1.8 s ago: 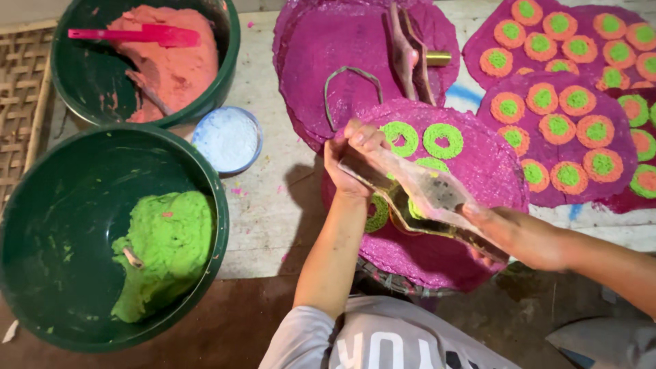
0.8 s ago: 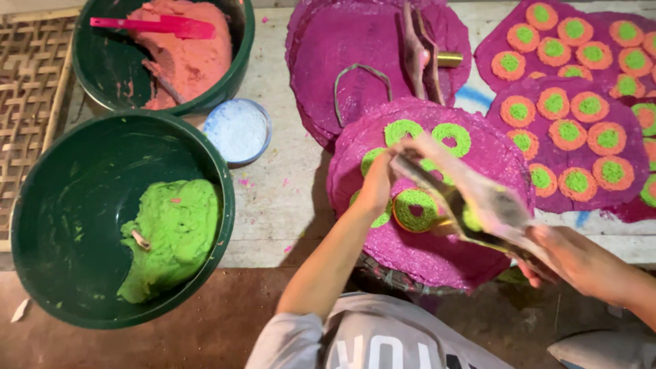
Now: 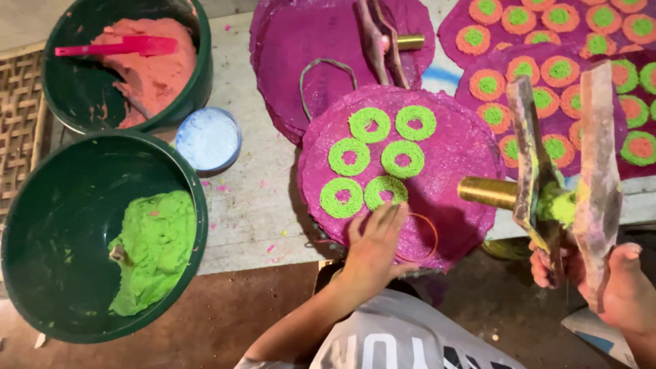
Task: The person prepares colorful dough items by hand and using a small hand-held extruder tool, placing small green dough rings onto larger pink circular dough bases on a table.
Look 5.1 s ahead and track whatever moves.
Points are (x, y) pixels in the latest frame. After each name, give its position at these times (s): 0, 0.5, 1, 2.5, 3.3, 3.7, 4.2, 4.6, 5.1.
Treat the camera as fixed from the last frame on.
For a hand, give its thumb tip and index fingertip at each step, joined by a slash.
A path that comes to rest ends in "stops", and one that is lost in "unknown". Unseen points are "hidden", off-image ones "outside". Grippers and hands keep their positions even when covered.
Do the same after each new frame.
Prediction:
wooden press with brass nozzle and green dough: (559, 200) (497, 178) (363, 199) (427, 161) (539, 212) (357, 312) (213, 348) (5, 333) (26, 288)
thin orange ring: (415, 237) (386, 233) (386, 233) (345, 204) (402, 220) (391, 215) (391, 215) (391, 215) hidden
flat wooden spatula: (119, 255) (119, 255) (119, 255) (119, 255) (119, 255) (119, 255) (119, 255) (136, 222) (153, 187)
left hand: (415, 265)/(396, 204) (317, 208)/(309, 181) (254, 147)/(288, 129) (349, 213)/(314, 174) (429, 255)/(404, 201) (373, 322)/(380, 309) (211, 343)/(225, 314) outside/(65, 324) (52, 283)/(21, 284)
right hand: (639, 246)/(539, 244) (561, 211)/(493, 220) (413, 186)/(425, 234) (482, 179)/(472, 206) (579, 286)/(517, 260) (447, 328)/(425, 298) (274, 350)/(274, 318) (42, 234)/outside (150, 219)/(154, 213)

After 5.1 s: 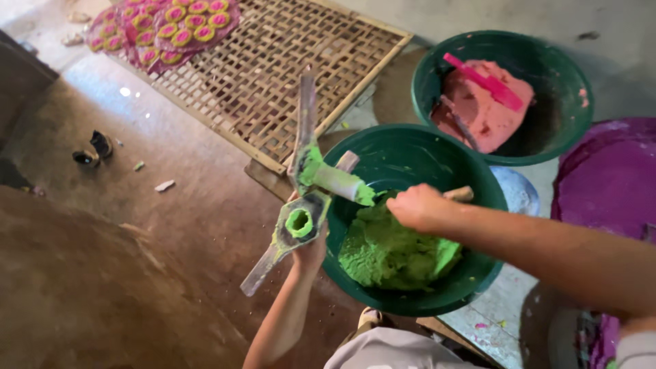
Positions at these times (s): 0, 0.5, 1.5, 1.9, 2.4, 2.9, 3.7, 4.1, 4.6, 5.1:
wooden press with brass nozzle and green dough: (308, 200) (316, 205) (382, 206) (371, 209) (371, 208) (358, 208) (361, 209) (344, 201) (362, 209) (339, 171)
flat wooden spatula: (436, 201) (435, 256) (495, 230) (527, 230) (485, 243) (526, 234) (527, 237) (515, 241) (452, 230) (399, 243)
left hand: (326, 212)/(306, 193) (337, 205)/(316, 187) (392, 224)/(393, 188) (370, 229)/(367, 189) (376, 221)/(374, 179) (374, 220)/(371, 175) (388, 230)/(384, 186) (360, 213)/(355, 186) (376, 224)/(372, 181) (352, 175)/(333, 149)
right hand: (402, 218)/(402, 214) (416, 268)/(390, 255) (450, 246)/(434, 230) (450, 250)/(437, 233) (423, 251)/(417, 232) (470, 249)/(441, 220) (469, 246)/(444, 225) (483, 249)/(451, 225) (410, 240)/(407, 228) (410, 259)/(400, 228)

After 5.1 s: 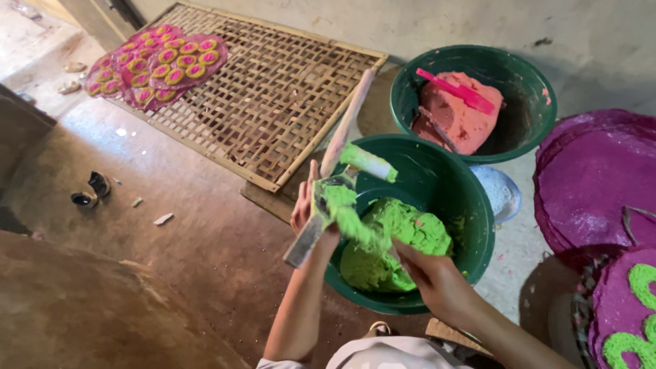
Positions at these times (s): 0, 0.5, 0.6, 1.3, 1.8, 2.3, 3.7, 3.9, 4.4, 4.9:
wooden press with brass nozzle and green dough: (333, 190) (337, 171) (329, 160) outside outside outside outside outside outside outside
flat wooden spatula: (395, 253) (401, 247) (413, 249) (366, 253) stops
left hand: (346, 192)/(326, 170) (348, 183)/(310, 151) (346, 182)/(328, 148) outside outside outside (641, 286)/outside (643, 304)/outside outside outside
right hand: (407, 267)/(395, 239) (419, 262)/(408, 240) (423, 264)/(411, 240) outside outside outside outside outside outside outside

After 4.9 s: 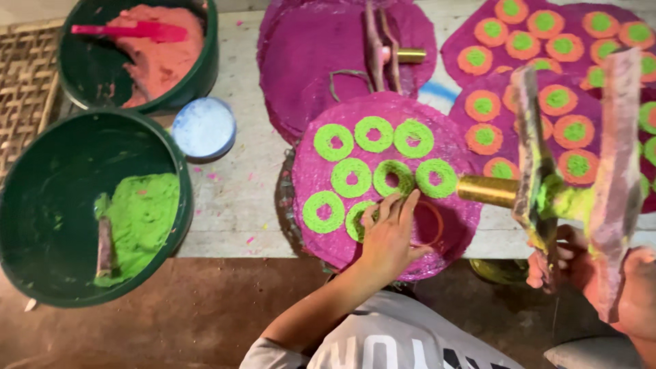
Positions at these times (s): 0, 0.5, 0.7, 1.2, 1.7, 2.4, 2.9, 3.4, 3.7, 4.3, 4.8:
wooden press with brass nozzle and green dough: (566, 195) (473, 215) (453, 196) (442, 197) (436, 203) (609, 218) (393, 51) (281, 69) stops
wooden press with brass nozzle and pink dough: (384, 52) (384, 52) (384, 52) (384, 52) (384, 52) (384, 52) (384, 52) (378, 17) (384, 24) (339, 96) (347, 99)
thin orange ring: (421, 223) (421, 219) (421, 219) (421, 219) (421, 219) (439, 221) (258, 205) (249, 202) (248, 207) stops
left hand: (431, 252)/(413, 191) (374, 141)/(402, 143) (353, 137)/(372, 144) (365, 145)/(375, 151) (360, 143)/(371, 153) (437, 250)/(445, 185) (277, 219)/(233, 180) (256, 207)/(227, 179) (250, 197)/(233, 171) (226, 17)/(268, 10) (271, 38)/(290, 51)
right hand: (620, 242)/(543, 248) (524, 217)/(502, 251) (494, 201)/(502, 244) (487, 203)/(516, 240) (482, 211)/(502, 248) outside/(571, 252) (405, 125)/(404, 118) (344, 39)/(380, 11) (387, 17)/(418, 7) (384, 102)/(378, 135) (377, 107)/(394, 143)

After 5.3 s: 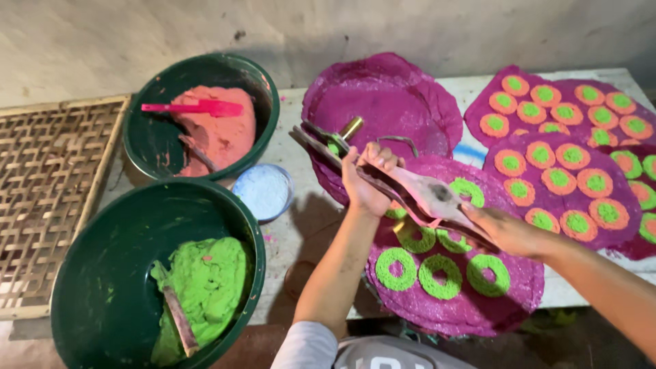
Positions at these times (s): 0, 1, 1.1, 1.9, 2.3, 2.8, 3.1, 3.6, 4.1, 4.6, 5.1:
wooden press with brass nozzle and pink dough: (425, 202) (415, 245) (410, 244) (468, 263) (487, 273) (500, 263) (532, 260) outside (153, 317) (139, 264) (144, 250)
left hand: (355, 149)/(371, 159) (341, 192)/(354, 204) (333, 195)/(348, 207) (387, 205)/(395, 218) (400, 210)/(410, 223) (431, 257)/(429, 246) (459, 310)/(463, 273) outside (153, 328)/(173, 301) (190, 303)/(203, 287) (190, 294)/(210, 275)
right hand: (464, 206)/(466, 237) (455, 244)/(462, 270) (446, 248)/(444, 257) (501, 261)/(506, 280) (512, 270)/(502, 273) (536, 278)/(515, 279) (549, 296)/(520, 273) outside (326, 269)/(325, 259) (219, 270)/(189, 265) (231, 260)/(203, 275)

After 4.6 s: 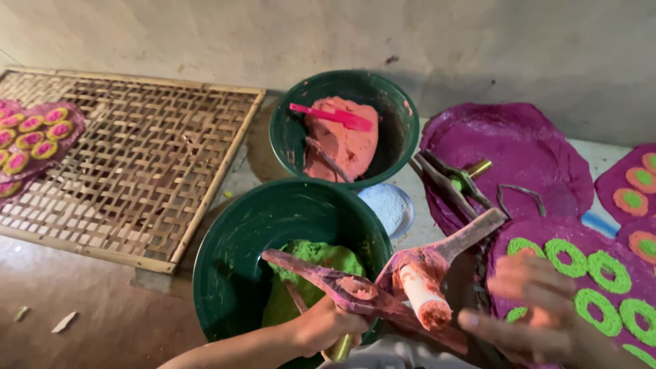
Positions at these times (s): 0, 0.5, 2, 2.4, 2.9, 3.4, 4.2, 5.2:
wooden press with brass nozzle and pink dough: (387, 287) (384, 281) (351, 294) (355, 248) (386, 249) (353, 273) (337, 270) (335, 272)
thin wooden skewer: hidden hidden hidden (472, 236) (486, 243) (409, 308) (366, 303) (369, 307)
left hand: (368, 326)/(380, 314) (364, 316)/(381, 301) (348, 298)/(340, 254) (366, 279)/(367, 279) (395, 282)/(392, 277) (353, 287)/(341, 243) (338, 294)/(325, 243) (337, 293)/(324, 245)
right hand: (462, 316)/(458, 308) (450, 304)/(437, 314) (371, 260)/(375, 258) (496, 223)/(489, 229) (494, 242)/(487, 248) (434, 311)/(430, 294) (358, 299)/(345, 287) (355, 300)/(347, 291)

